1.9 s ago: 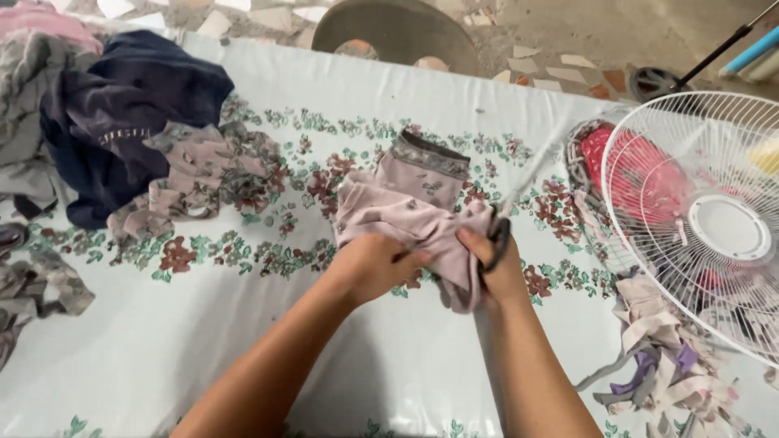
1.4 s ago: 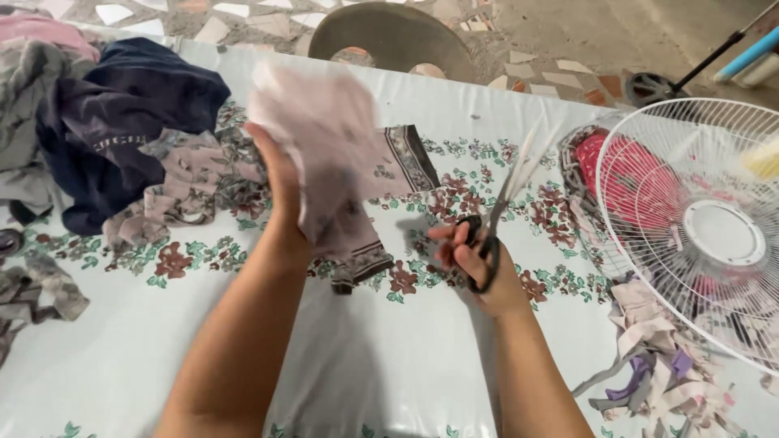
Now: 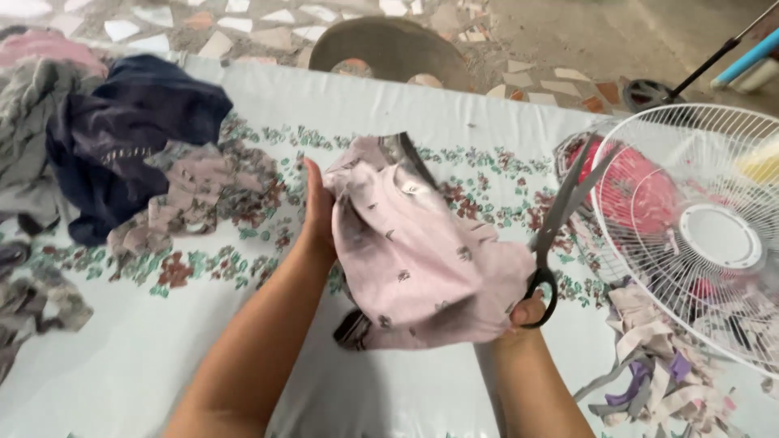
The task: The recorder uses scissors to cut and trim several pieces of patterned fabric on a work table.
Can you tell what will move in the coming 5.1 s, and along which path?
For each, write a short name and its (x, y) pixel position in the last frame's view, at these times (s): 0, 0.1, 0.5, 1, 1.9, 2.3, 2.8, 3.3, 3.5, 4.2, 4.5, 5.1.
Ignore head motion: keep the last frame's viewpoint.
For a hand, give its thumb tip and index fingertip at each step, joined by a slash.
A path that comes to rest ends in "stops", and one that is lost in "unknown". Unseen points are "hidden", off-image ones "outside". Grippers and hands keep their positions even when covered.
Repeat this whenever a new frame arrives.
pink floral fabric piece with dark patterned borders: (414, 253) (409, 244) (398, 223) (386, 207) (364, 185) (400, 249) (397, 179) (395, 176) (402, 192) (388, 196) (383, 186) (363, 181)
black-handled scissors: (550, 231) (531, 244) (479, 218) (510, 205) (542, 197) (586, 238) (505, 213) (519, 204) (525, 200) (491, 218) (456, 228) (429, 235)
left hand: (295, 148)/(367, 151) (290, 110)/(368, 107) (356, 153)/(317, 144) (321, 147)/(340, 158) (317, 209)/(367, 127) (337, 154)/(393, 134) (340, 133)/(391, 161) (404, 196)/(406, 205) (361, 157)/(403, 186) (346, 185)/(377, 192) (347, 177)/(402, 180) (336, 196)/(337, 180)
right hand: (475, 267)/(466, 255) (469, 263)/(465, 259) (444, 242)/(464, 251) (470, 239)/(477, 236) (503, 245)/(509, 220) (543, 301)/(548, 270) (465, 252)/(467, 233) (498, 231)/(493, 219) (500, 231)/(496, 216) (454, 235)/(462, 227) (415, 259)/(431, 241) (409, 272)/(422, 263)

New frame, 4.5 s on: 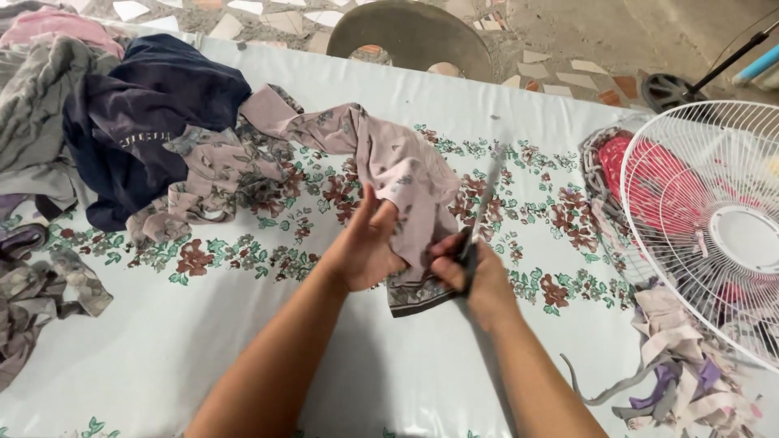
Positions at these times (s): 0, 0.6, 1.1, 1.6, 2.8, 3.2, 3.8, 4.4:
pink floral fabric piece with dark patterned borders: (404, 185) (383, 179) (390, 180) (407, 189) (390, 200) (406, 213) (420, 199) (419, 192)
black-handled scissors: (475, 231) (446, 237) (465, 231) (472, 243) (474, 236) (503, 210) (469, 228) (511, 218)
left hand: (371, 175)/(423, 180) (354, 193)/(355, 177) (364, 199)/(381, 178) (382, 166)/(386, 152) (404, 312)/(387, 306) (428, 202)/(429, 184) (415, 193)/(424, 159) (424, 271)/(429, 251)
right hand: (432, 260)/(448, 242) (425, 273)/(438, 265) (439, 264)/(449, 261) (458, 272)/(460, 270) (455, 270)/(463, 268) (478, 226)/(477, 236) (455, 255)/(462, 257) (488, 225)/(481, 232)

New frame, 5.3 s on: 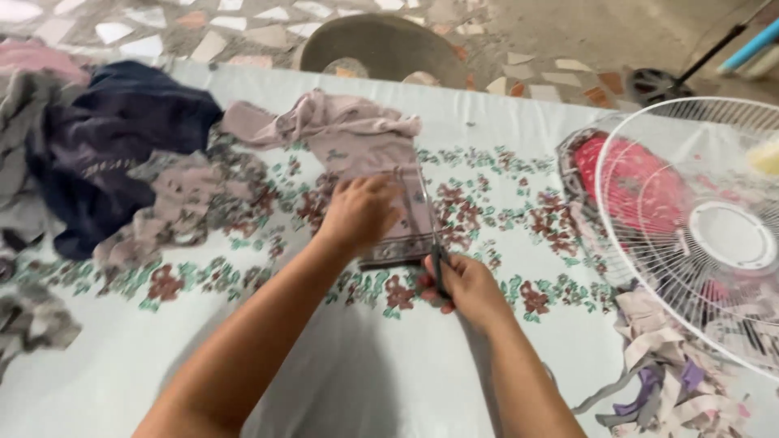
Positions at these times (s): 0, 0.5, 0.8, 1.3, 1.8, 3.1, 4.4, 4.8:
black-handled scissors: (435, 240) (415, 250) (410, 321) (383, 337) (366, 312) (367, 316) (363, 288) (361, 282)
left hand: (400, 221)/(396, 191) (353, 254)/(344, 259) (351, 250)/(351, 254) (357, 255)/(343, 250) (355, 258)/(335, 250) (354, 267)/(330, 255) (351, 274)/(332, 260) (352, 278)/(335, 263)
right hand: (429, 260)/(430, 277) (420, 255)/(395, 281) (441, 336)/(405, 377) (408, 341)/(358, 382) (379, 314)/(350, 356) (371, 318)/(366, 357) (381, 285)/(359, 336) (371, 284)/(367, 322)

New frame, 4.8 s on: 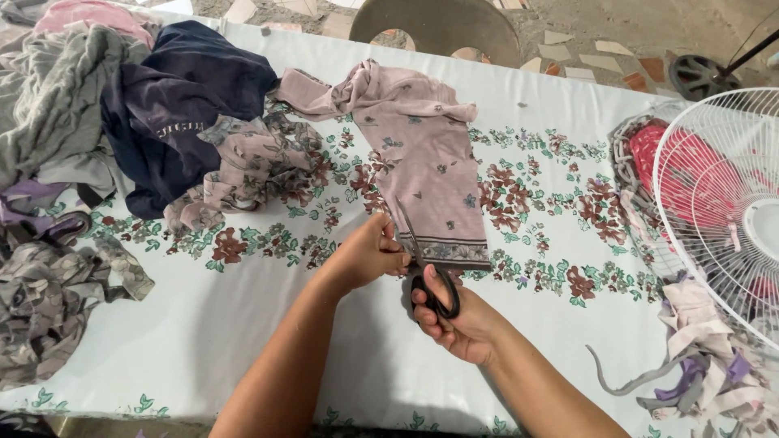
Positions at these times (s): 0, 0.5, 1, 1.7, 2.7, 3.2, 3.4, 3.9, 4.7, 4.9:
pink floral fabric piece with dark patterned borders: (416, 152) (417, 153) (419, 154) (417, 157) (422, 157) (420, 163) (424, 163) (426, 166) (434, 193) (448, 247)
black-handled scissors: (420, 262) (416, 250) (416, 247) (411, 222) (411, 222) (403, 230) (410, 215) (408, 214) (527, 231) (550, 214)
left hand: (406, 258)/(391, 242) (403, 266)/(391, 250) (397, 275)/(393, 262) (396, 280)/(391, 268) (388, 292)/(409, 256) (380, 296)/(407, 273) (380, 300)/(407, 277) (384, 313)/(415, 287) (439, 274)/(439, 233) (480, 405)/(469, 385)
right hand: (430, 265)/(424, 300) (439, 246)/(415, 294) (436, 244)/(418, 287) (428, 217)/(418, 264) (423, 219)/(421, 263) (414, 226)/(418, 268) (421, 205)/(418, 256) (425, 217)/(427, 253) (498, 256)/(503, 260) (519, 244)/(522, 238)

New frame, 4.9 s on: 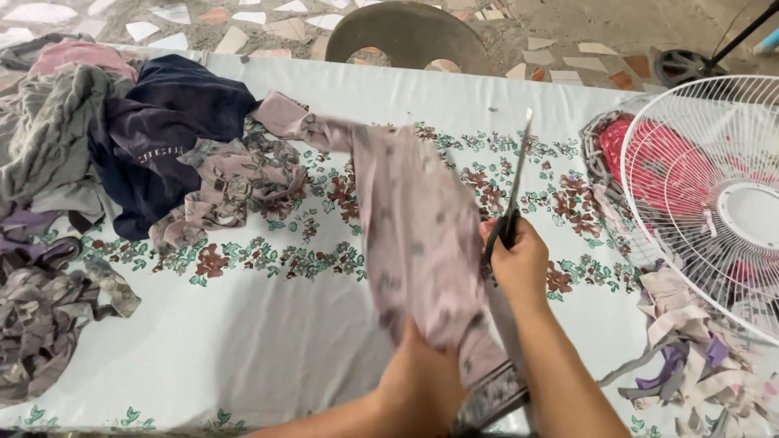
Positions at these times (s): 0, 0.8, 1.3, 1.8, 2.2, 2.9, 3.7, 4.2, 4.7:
pink floral fabric piece with dark patterned borders: (420, 243) (441, 261) (453, 308) (457, 275) (449, 269) (443, 270) (443, 266) (445, 253) (443, 273)
black-handled scissors: (512, 203) (510, 206) (477, 211) (519, 205) (523, 197) (489, 205) (509, 207) (493, 205) (475, 210)
left hand: (459, 396)/(449, 378) (479, 337)/(482, 288) (402, 193)/(393, 184) (397, 116)/(401, 109) (376, 139)/(363, 121) (378, 178)/(357, 190) (407, 219)/(392, 195) (430, 174)/(425, 148) (386, 192)/(351, 181)
right hand: (486, 234)/(490, 229) (489, 228)/(502, 223) (467, 248)/(481, 246) (487, 244)/(496, 231) (514, 231)/(528, 219) (483, 238)/(493, 241) (488, 226)/(500, 237) (472, 239)/(493, 238) (461, 227)/(454, 232)

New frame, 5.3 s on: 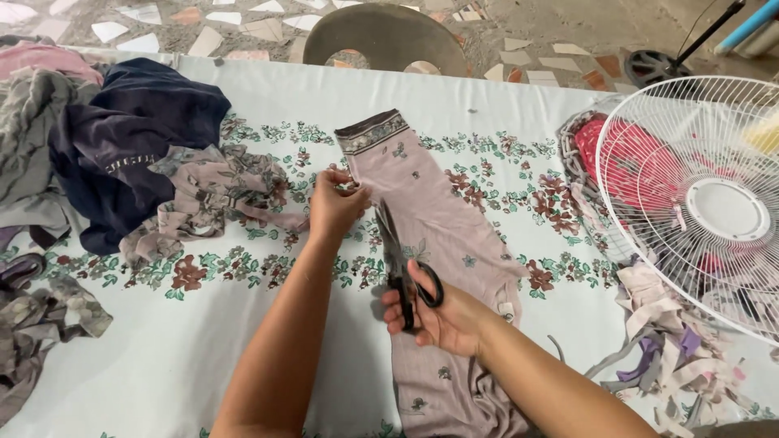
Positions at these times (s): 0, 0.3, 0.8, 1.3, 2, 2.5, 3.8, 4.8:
pink floral fabric piece with dark patterned borders: (448, 262) (444, 251) (445, 252) (447, 257) (444, 302) (437, 296) (423, 273) (416, 260)
black-handled scissors: (397, 262) (392, 240) (389, 237) (385, 235) (382, 218) (377, 205) (376, 165) (368, 150)
left hand: (366, 189)/(346, 182) (361, 190)/(342, 182) (366, 197)/(346, 186) (368, 198)/(345, 187) (366, 202)/(347, 189) (367, 205)/(358, 195) (369, 203)/(356, 195) (361, 212)/(352, 204)
right hand: (416, 260)/(389, 303) (404, 237)/(388, 278) (398, 227)/(383, 273) (392, 232)/(390, 270) (390, 209)/(387, 249) (385, 188)/(378, 230) (384, 154)/(381, 195) (371, 142)/(371, 176)

